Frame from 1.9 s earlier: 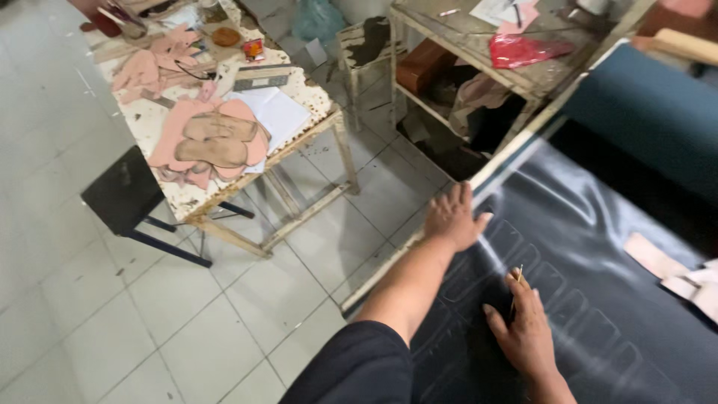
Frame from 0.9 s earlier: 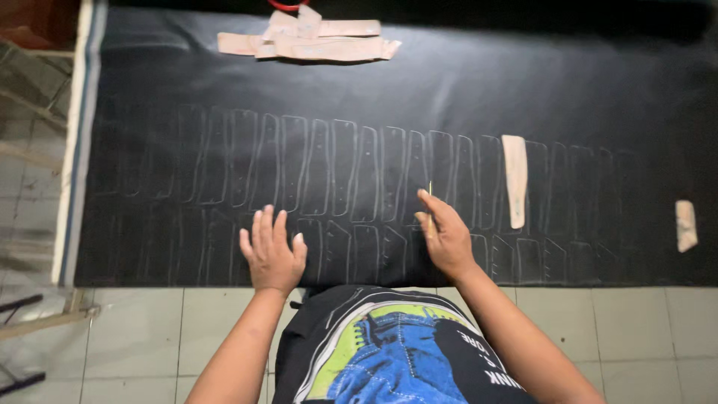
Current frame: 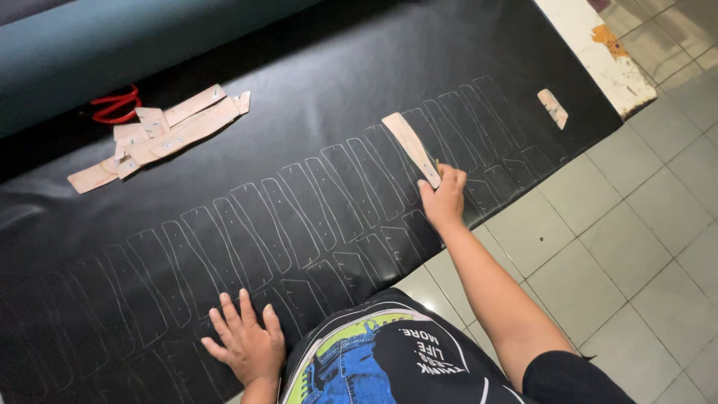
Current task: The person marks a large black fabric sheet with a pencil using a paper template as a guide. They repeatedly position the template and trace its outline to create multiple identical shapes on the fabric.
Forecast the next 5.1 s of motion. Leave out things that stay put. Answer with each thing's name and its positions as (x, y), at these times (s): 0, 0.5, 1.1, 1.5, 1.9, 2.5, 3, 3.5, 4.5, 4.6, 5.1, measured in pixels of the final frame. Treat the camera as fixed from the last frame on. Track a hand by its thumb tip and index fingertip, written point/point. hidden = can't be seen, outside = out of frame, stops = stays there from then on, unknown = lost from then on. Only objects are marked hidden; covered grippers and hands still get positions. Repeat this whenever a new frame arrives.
long beige paper template: (412, 148) (407, 147) (408, 157) (408, 162) (407, 165) (404, 170) (411, 185) (431, 198) (491, 212) (497, 214) (530, 226)
thin yellow pencil: (438, 166) (436, 173) (438, 180) (437, 187) (435, 190) (433, 195) (439, 209) (456, 224) (511, 242) (518, 244) (548, 256)
left hand: (269, 309)/(241, 292) (284, 295)/(255, 279) (193, 303)/(168, 295) (83, 362)/(75, 351) (83, 366)/(75, 355) (145, 326)/(129, 315) (210, 295)/(194, 279) (254, 276)/(238, 258) (327, 245)/(315, 227) (343, 239)/(330, 220) (392, 220)/(381, 201)
right hand: (422, 183)/(437, 169) (418, 186)/(423, 184) (430, 191)/(439, 187) (426, 199)/(439, 192) (427, 199)/(438, 194) (423, 204)/(433, 195) (430, 217)/(433, 214) (446, 232)/(446, 229) (504, 245)/(501, 242) (509, 247)/(505, 244) (541, 260)/(535, 257)

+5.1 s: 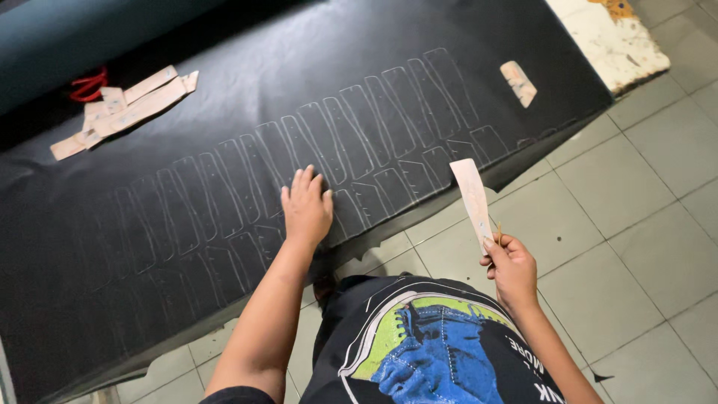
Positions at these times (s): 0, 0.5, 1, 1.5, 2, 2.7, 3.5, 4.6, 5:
long beige paper template: (475, 202) (509, 210) (529, 191) (519, 95) (481, 57) stops
thin yellow pencil: (499, 237) (532, 247) (552, 230) (550, 123) (527, 121) (496, 118) (499, 116) (568, 50) outside
left hand: (329, 193)/(319, 173) (366, 177)/(356, 159) (417, 161)/(413, 139) (433, 151)/(427, 134) (442, 174)/(428, 157) (443, 186)/(425, 165) (443, 186)/(424, 167) (466, 143)/(446, 124) (468, 144)/(446, 122)
right hand: (489, 241)/(487, 238) (520, 251)/(517, 247) (540, 234)/(537, 232) (541, 132)/(539, 132) (506, 92)/(500, 103) (483, 129)/(481, 128) (483, 127)/(483, 127) (554, 68)/(564, 44) outside

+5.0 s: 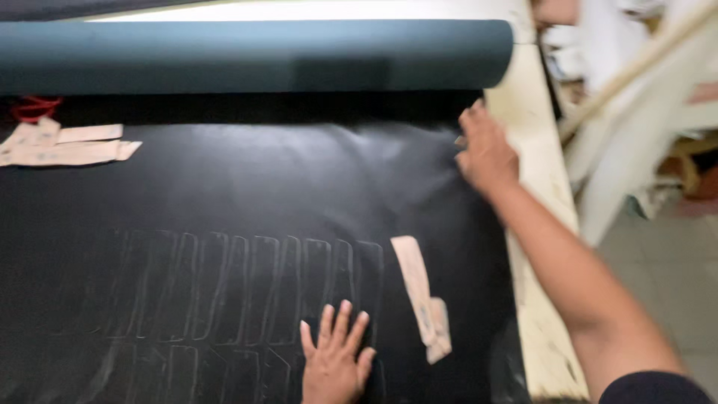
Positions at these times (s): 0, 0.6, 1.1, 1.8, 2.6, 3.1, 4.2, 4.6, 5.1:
thin yellow pencil: (461, 141) (458, 72) (446, 46) (432, 52) (486, 250) (526, 398) (518, 377) hidden hidden
large black fabric sheet: (191, 252) (191, 252) (202, 255) (167, 266) (186, 272) (243, 299) (192, 354) (176, 390) outside
teal-backed fabric roll: (213, 56) (248, 80) (296, 82) (306, 77) (443, 89) hidden hidden hidden hidden
left hand: (372, 351)/(361, 314) (383, 356)/(373, 324) (391, 347)/(377, 313) (387, 341)/(373, 304) (389, 341)/(374, 305) (428, 402)/(421, 366) outside outside outside
right hand: (461, 159)/(466, 113) (451, 111)/(464, 49) (435, 87)/(457, 27) (430, 92)/(435, 22) (423, 290)/(426, 265) outside/(515, 374) (512, 379)/(514, 368) (544, 354)/(550, 344) (537, 332)/(543, 329)

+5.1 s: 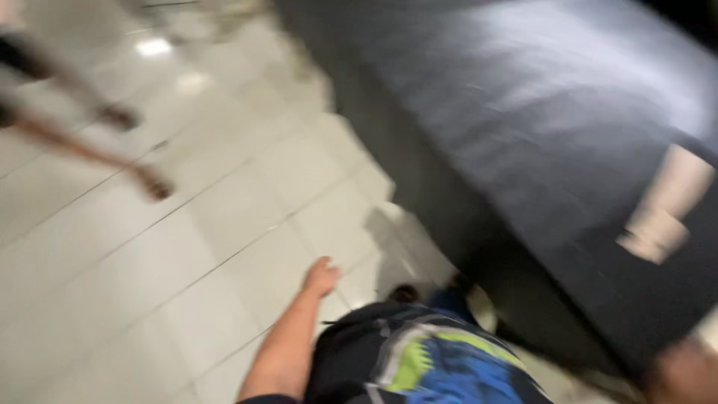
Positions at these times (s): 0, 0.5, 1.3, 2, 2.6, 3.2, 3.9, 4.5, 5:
thin yellow pencil: hidden hidden (474, 326) (464, 318) (462, 322) (459, 329) (464, 333) hidden hidden
left hand: (342, 264)/(331, 251) (377, 317)/(365, 300) (478, 319)/(478, 314) (460, 316)/(470, 313) (465, 320)/(466, 313) (460, 321)/(466, 320) (463, 328)/(472, 322) (488, 299)/(488, 286) (581, 261)/(606, 237)

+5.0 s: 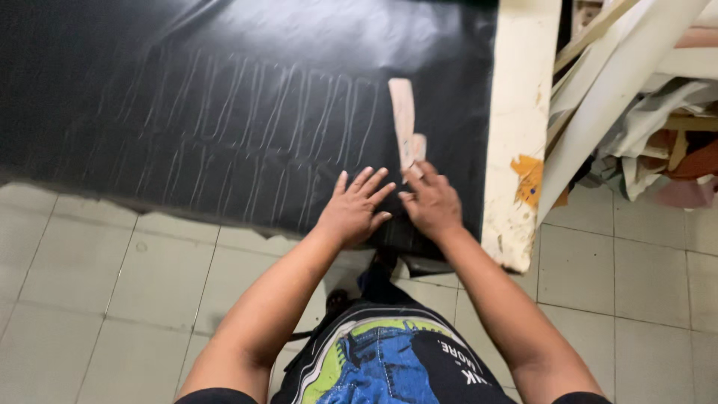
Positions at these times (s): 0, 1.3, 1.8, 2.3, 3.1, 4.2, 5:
left hand: (386, 215)/(388, 183) (341, 182)/(346, 152) (313, 192)/(293, 165) (308, 201)/(292, 167) (300, 208)/(279, 172) (302, 212)/(273, 154) (302, 178)/(264, 156)
right hand: (404, 198)/(407, 175) (409, 160)/(409, 144) (385, 143)/(388, 132) (392, 135)/(394, 129) (386, 126)/(392, 120) (389, 133)/(394, 126) (381, 142)/(382, 126)

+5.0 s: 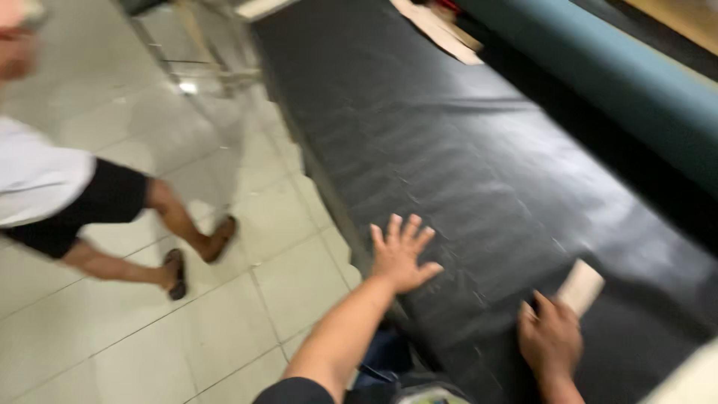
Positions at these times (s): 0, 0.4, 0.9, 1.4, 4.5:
left hand: (440, 271)/(429, 230) (440, 272)/(435, 236) (445, 288)/(463, 266) (460, 299)/(477, 274) (393, 277)/(421, 218)
right hand: (527, 306)/(539, 295) (531, 312)/(542, 299) (539, 345)/(567, 340) (546, 353)/(581, 358) unknown

